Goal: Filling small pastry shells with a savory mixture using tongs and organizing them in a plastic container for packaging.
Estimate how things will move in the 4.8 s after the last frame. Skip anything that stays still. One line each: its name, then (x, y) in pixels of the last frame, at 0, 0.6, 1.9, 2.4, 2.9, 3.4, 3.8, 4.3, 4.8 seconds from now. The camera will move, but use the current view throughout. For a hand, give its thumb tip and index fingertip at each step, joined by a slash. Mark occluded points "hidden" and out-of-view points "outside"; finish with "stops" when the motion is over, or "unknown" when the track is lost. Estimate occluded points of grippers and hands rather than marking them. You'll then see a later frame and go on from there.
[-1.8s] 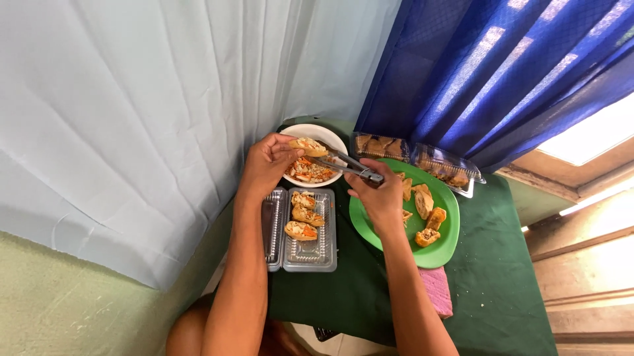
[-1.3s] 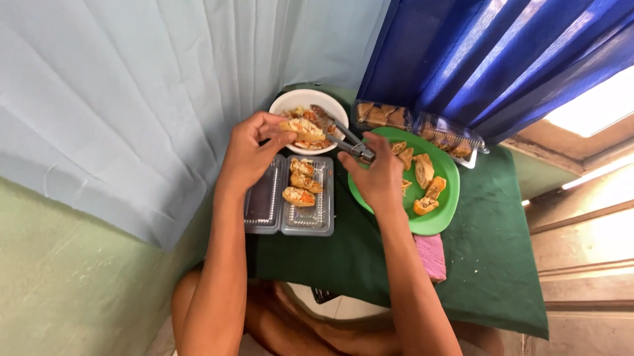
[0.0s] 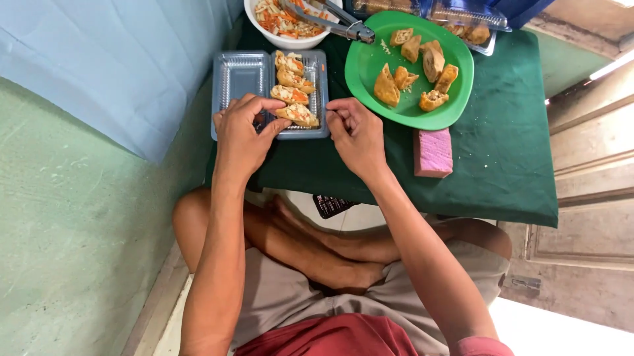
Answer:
filled pastry shell: (297, 116) (298, 115) (288, 99) stops
left hand: (294, 122)/(286, 108) (291, 121)/(286, 109) outside/(280, 3) outside outside (252, 41)/(254, 38) (247, 30)/(245, 35) (254, 36)/(255, 36) (256, 38)/(258, 40)
right hand: (332, 116)/(327, 111) (332, 116)/(328, 109) (326, 10)/outside outside outside (320, 45)/(321, 34) (318, 43)/(320, 31) (309, 52)/(311, 39) (310, 53)/(307, 42)

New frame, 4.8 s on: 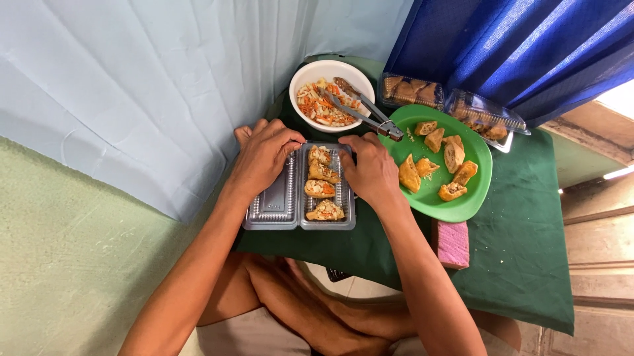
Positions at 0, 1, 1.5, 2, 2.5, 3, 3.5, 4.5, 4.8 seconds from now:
filled pastry shell: (325, 212) (325, 212) (318, 221) (315, 220) (325, 187) (395, 83) (407, 70) stops
clear clamshell container with filled pastries: (301, 186) (300, 189) (298, 188) (298, 182) (315, 138) (414, 50) (430, 59) (434, 60) (434, 62)
left hand: (300, 143)/(302, 143) (270, 194)/(251, 177) (259, 206)/(253, 191) (265, 205)/(240, 181) (273, 151)/(249, 120) (372, 33)/(376, 7) (412, 20)/(411, 14) (396, 54)/(391, 35) (397, 53)/(393, 34)
right hand: (345, 155)/(342, 143) (344, 157)/(347, 152) (351, 164)/(349, 160) (354, 167)/(352, 162) (387, 142)/(386, 137) (472, 81)/(467, 85) (463, 91)/(460, 89) stops

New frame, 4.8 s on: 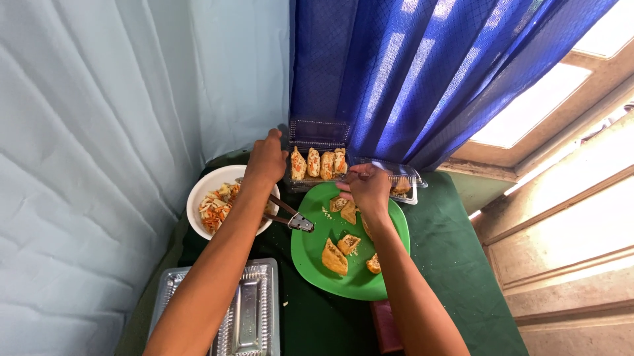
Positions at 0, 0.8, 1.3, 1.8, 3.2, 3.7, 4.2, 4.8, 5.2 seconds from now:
clear clamshell container with plain pastry pieces: (398, 182) (398, 182) (398, 182) (398, 182) (388, 191) (390, 188) (399, 188) (395, 189) (392, 189)
green plastic plate: (350, 240) (350, 240) (350, 240) (352, 248) (334, 254) stops
small empty pastry shell: (338, 204) (341, 227) (332, 286) stops
left hand: (284, 152)/(276, 136) (281, 213)/(283, 209) (302, 353)/(290, 313) (278, 337)/(271, 296) (322, 325)/(331, 310) stops
right hand: (353, 176)/(353, 172) (343, 235)/(335, 227) (382, 232)/(389, 219) (397, 248)/(403, 231) (388, 209)/(375, 195) (375, 206)/(362, 188) (384, 202)/(372, 194) (380, 201)/(369, 191) (379, 199)/(367, 188)

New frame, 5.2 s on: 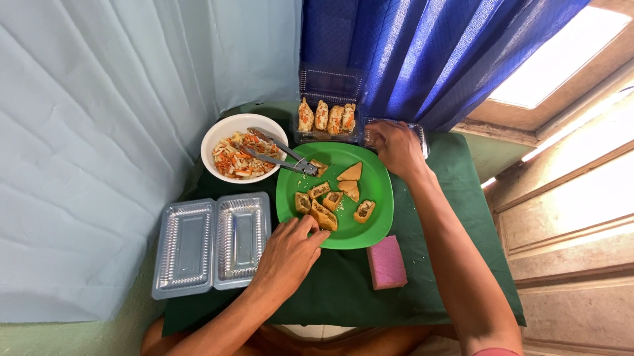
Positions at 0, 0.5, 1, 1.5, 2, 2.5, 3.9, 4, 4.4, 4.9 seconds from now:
metal tongs: (280, 153) (280, 153) (280, 153) (280, 153) (263, 139) (270, 127) (261, 130) (264, 127) (244, 146) (264, 145)
left hand: (315, 247)/(325, 235) (319, 248)/(327, 234) (325, 252)/(327, 237) (252, 208)/(236, 242) (200, 167)/(191, 166) (196, 168)/(195, 158) stops
right hand: (380, 140)/(369, 129) (391, 138)/(384, 129) (375, 158)/(374, 154) (311, 188)/(322, 191) (259, 148)/(269, 123) (256, 119)/(260, 118) (244, 131)/(250, 124) (247, 129)/(255, 119) (222, 150)/(226, 138) (255, 133)/(264, 131)

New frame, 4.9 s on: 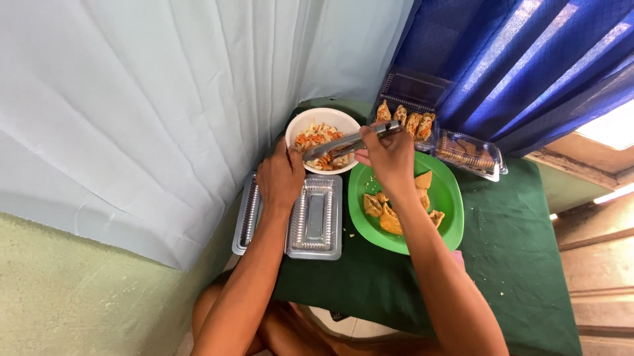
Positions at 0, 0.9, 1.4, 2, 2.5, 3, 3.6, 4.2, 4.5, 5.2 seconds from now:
metal tongs: (351, 141) (366, 120) (360, 135) (367, 111) (345, 129) (341, 150) (372, 127) (359, 137) (356, 129) (342, 148)
right hand: (365, 129)/(369, 129) (369, 112)/(375, 107) (363, 132)/(366, 128) (375, 105)/(379, 99) (355, 124)/(358, 120) (347, 151)/(349, 141) (388, 116)/(384, 120) (365, 133)/(367, 130) (361, 128)/(364, 123) (346, 151)/(350, 142)

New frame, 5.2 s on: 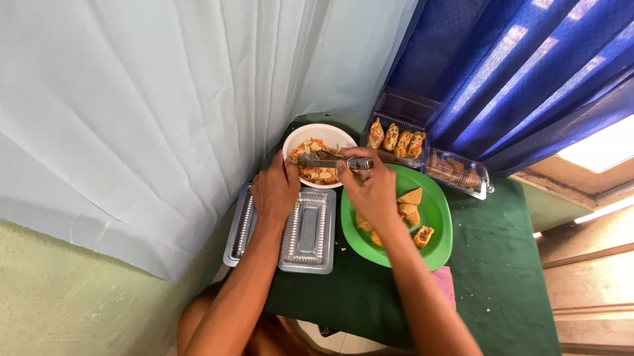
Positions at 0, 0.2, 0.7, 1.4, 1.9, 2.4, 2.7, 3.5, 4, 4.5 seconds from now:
metal tongs: (335, 161) (333, 160) (345, 162) (344, 169) (364, 155) (356, 151) (363, 153) (353, 157) (332, 170) (373, 159)
right hand: (339, 165)/(344, 156) (335, 162)/(341, 156) (347, 167)/(355, 161) (345, 171)/(351, 169) (369, 156)/(373, 157) (360, 152)/(363, 150) (367, 155)/(368, 154) (356, 157)/(360, 155) (330, 175)/(338, 170) (381, 158)/(382, 160)

